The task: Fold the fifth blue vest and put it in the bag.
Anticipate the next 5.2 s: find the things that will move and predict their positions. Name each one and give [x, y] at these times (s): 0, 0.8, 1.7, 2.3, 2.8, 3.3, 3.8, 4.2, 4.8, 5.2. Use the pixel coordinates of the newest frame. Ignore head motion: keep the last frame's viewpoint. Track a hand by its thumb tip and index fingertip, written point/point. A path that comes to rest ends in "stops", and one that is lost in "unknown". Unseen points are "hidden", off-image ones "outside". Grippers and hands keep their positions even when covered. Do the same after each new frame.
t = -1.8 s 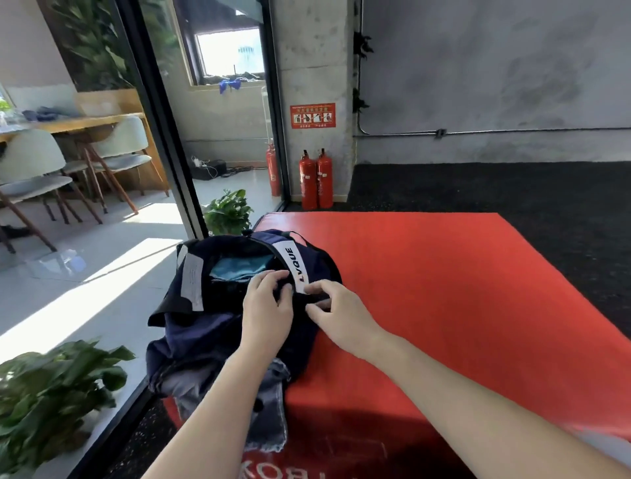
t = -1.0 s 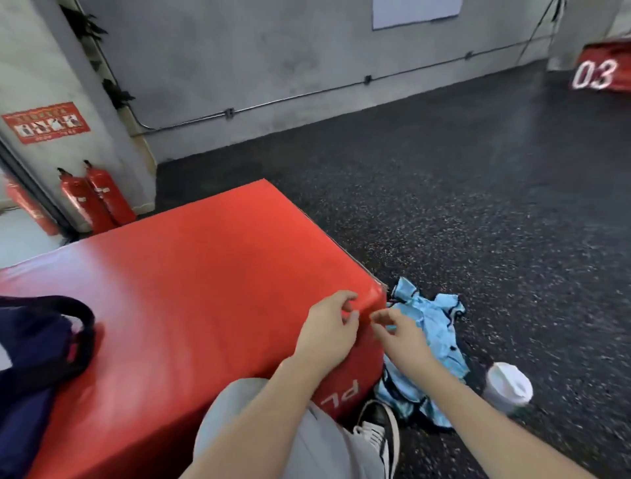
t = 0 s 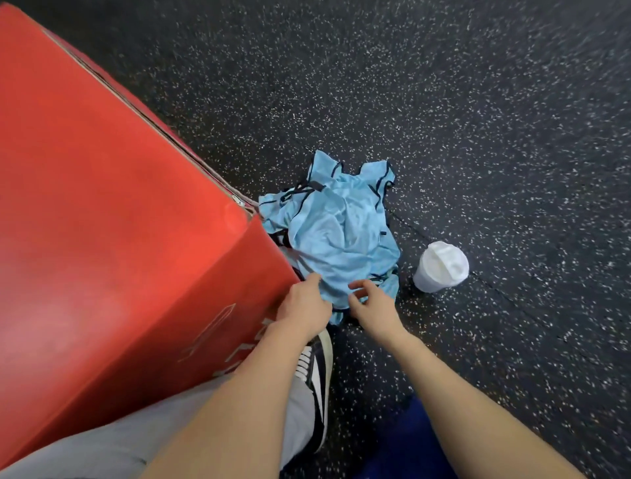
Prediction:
light blue vest with black trim: [338, 230] [339, 232] [353, 277] [35, 111] hidden hidden outside outside outside outside
left hand: [324, 298]/[321, 276] [325, 286]/[325, 266] [313, 245]/[325, 229] unknown
right hand: [349, 295]/[348, 288] [346, 294]/[352, 283] [365, 238]/[363, 222] unknown

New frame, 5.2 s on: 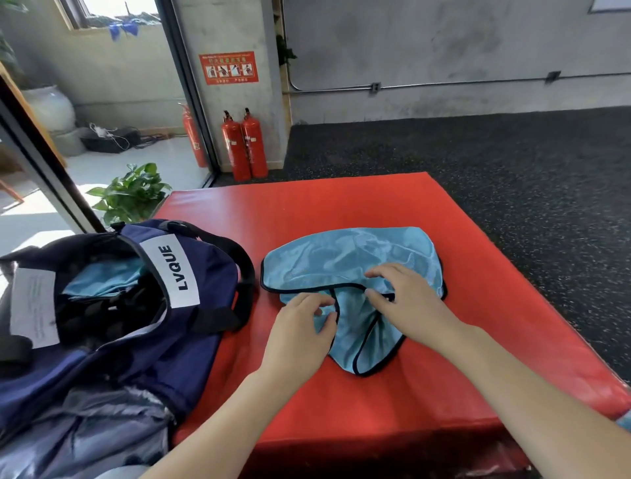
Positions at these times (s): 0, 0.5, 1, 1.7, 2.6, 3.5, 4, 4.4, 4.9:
light blue vest with black trim: [351, 283] [353, 287] [349, 290] [338, 289] [343, 299] [369, 314] [366, 329] [366, 317] [356, 321]
left hand: [335, 314]/[335, 303] [331, 292]/[330, 291] [300, 313]/[303, 319] [334, 381]/[355, 369] [302, 360]/[298, 346] [246, 360]/[260, 353] [273, 396]/[284, 392] [321, 326]/[328, 316] [316, 301]/[324, 295]
right hand: [368, 290]/[364, 275] [373, 292]/[369, 271] [395, 264]/[389, 263] [336, 323]/[330, 298] [383, 295]/[368, 292] [499, 354]/[489, 346] [476, 365]/[464, 363] [394, 315]/[388, 311] [354, 311]/[357, 296]

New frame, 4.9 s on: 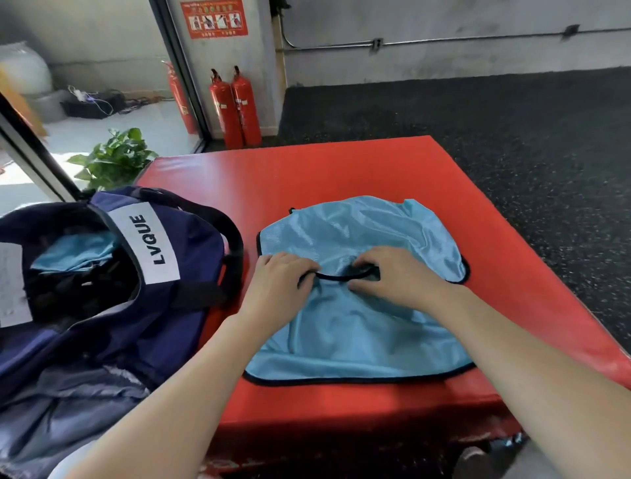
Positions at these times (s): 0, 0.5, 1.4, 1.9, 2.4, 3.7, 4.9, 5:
light blue vest with black trim: [351, 294] [351, 297] [353, 296] [355, 294] [359, 304] [362, 308] [363, 300] [365, 302]
left hand: [309, 274]/[317, 268] [309, 266]/[319, 257] [319, 281]/[326, 271] [272, 282]/[284, 276] [253, 318]/[271, 315] [263, 385]/[275, 372] [250, 365]/[265, 360] [250, 364]/[261, 356]
right hand: [348, 285]/[352, 269] [332, 283]/[336, 269] [335, 276]/[331, 275] [408, 277]/[393, 266] [465, 311]/[461, 320] [475, 369]/[463, 361] [471, 357]/[469, 351] [470, 356]/[471, 351]

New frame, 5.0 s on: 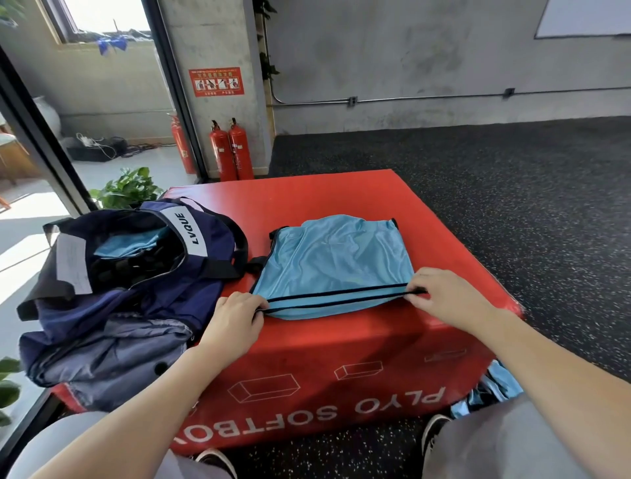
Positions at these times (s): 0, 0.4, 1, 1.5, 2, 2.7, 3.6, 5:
light blue vest with black trim: [337, 267] [338, 268] [352, 223] [389, 142] [347, 212] [333, 271] [332, 41] [346, 279]
left hand: [258, 314]/[265, 310] [262, 300]/[256, 308] [208, 122]/[218, 119] outside outside [244, 173]/[251, 166] outside [242, 248]/[252, 247]
right hand: [408, 299]/[408, 297] [410, 282]/[412, 283] [474, 138]/[462, 132] outside outside [402, 183]/[408, 174] outside [442, 238]/[434, 234]

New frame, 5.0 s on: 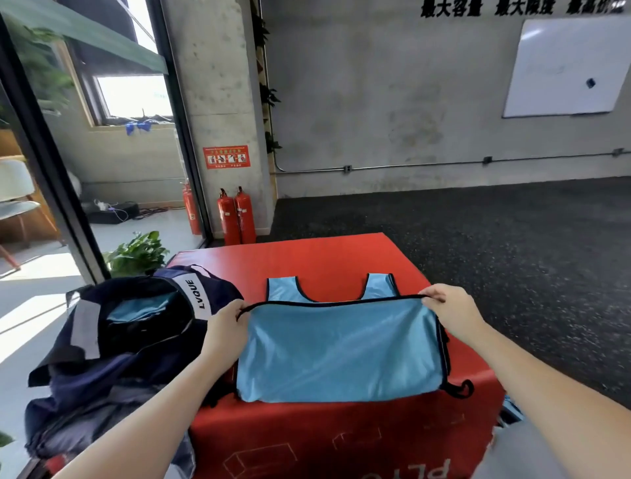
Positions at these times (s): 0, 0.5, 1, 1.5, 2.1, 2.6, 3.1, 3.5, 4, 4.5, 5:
light blue vest with black trim: [338, 342] [336, 346] [337, 363] [336, 362] [356, 366] [359, 356] [359, 365] [347, 362] [338, 364] [340, 344] [344, 346]
left hand: [245, 313]/[254, 313] [261, 322]/[263, 323] [262, 336]/[259, 344] [261, 316]/[261, 313] [369, 293]/[371, 289] [367, 281]/[373, 279] [373, 295]/[371, 290] [329, 310]/[329, 300] [269, 336]/[270, 320] [264, 294]/[264, 295] [270, 306]/[267, 304]
right hand: [424, 302]/[417, 298] [400, 316]/[398, 315] [403, 330]/[404, 330] [395, 309]/[399, 308] [382, 293]/[381, 295] [395, 284]/[395, 276] [397, 298]/[400, 291] [383, 306]/[385, 302] [388, 326]/[390, 319] [394, 286]/[395, 285] [393, 299]/[395, 297]

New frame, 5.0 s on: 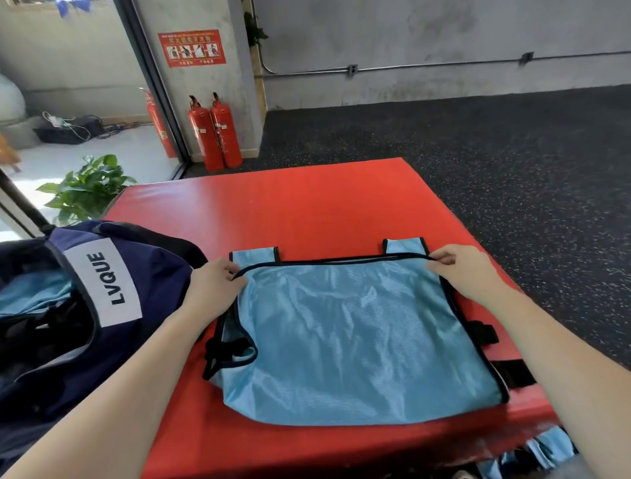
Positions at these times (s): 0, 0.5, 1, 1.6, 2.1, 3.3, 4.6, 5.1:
light blue vest with black trim: [353, 336] [349, 326] [348, 316] [339, 319] [339, 319] [341, 322] [334, 331] [334, 331]
left hand: [245, 276]/[241, 271] [242, 264]/[239, 261] [230, 249]/[228, 250] [282, 276]/[284, 260] [304, 364]/[280, 321] [215, 343]/[224, 325] [233, 373]/[246, 335] [270, 359]/[253, 322]
right hand: [425, 265]/[428, 261] [421, 256]/[422, 254] [426, 232]/[428, 231] [372, 275]/[382, 261] [351, 324]/[357, 295] [320, 362]/[325, 317] [318, 363]/[325, 316] [407, 344]/[418, 303]

